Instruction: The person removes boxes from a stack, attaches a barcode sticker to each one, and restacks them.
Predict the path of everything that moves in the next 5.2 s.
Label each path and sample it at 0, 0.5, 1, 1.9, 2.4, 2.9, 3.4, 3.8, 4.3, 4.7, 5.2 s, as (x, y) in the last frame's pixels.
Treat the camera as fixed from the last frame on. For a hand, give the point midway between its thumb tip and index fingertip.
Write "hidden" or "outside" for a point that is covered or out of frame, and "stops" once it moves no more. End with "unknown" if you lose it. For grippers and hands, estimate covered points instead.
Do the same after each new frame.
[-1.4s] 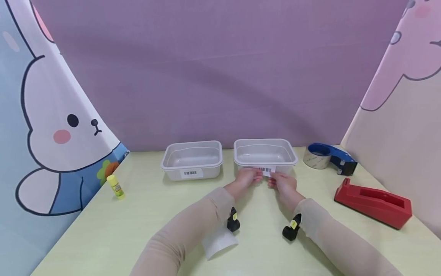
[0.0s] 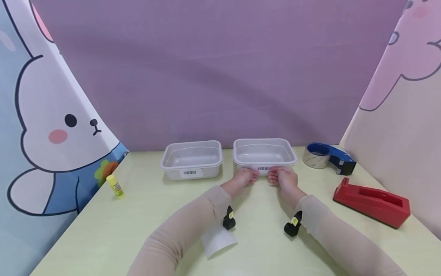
white plastic box: (265, 155) (265, 155) (265, 155) (264, 156) (264, 157) (265, 155) (263, 150) (258, 146) (244, 139) (226, 139) (206, 139)
white barcode sticker: (264, 169) (264, 169) (264, 169) (264, 169) (264, 169) (265, 167) (262, 162) (256, 158) (242, 152) (225, 150) (206, 151)
left hand: (257, 174) (249, 176) (244, 165) (236, 156) (236, 157) (237, 155) (232, 148) (226, 143) (198, 142) (172, 148) (160, 157)
right hand: (273, 171) (281, 170) (299, 151) (295, 156) (294, 156) (295, 155) (294, 151) (290, 146) (276, 139) (258, 137) (238, 137)

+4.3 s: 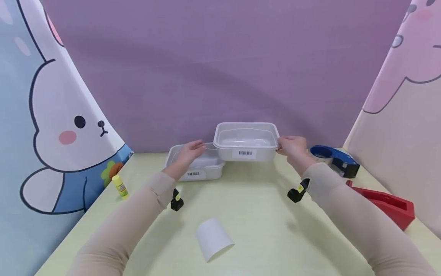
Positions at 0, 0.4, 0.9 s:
white plastic box: (247, 141) (229, 140) (210, 141)
white barcode sticker: (245, 153) (229, 152) (209, 152)
left hand: (202, 143) (177, 150) (165, 158)
right hand: (279, 141) (261, 138) (241, 139)

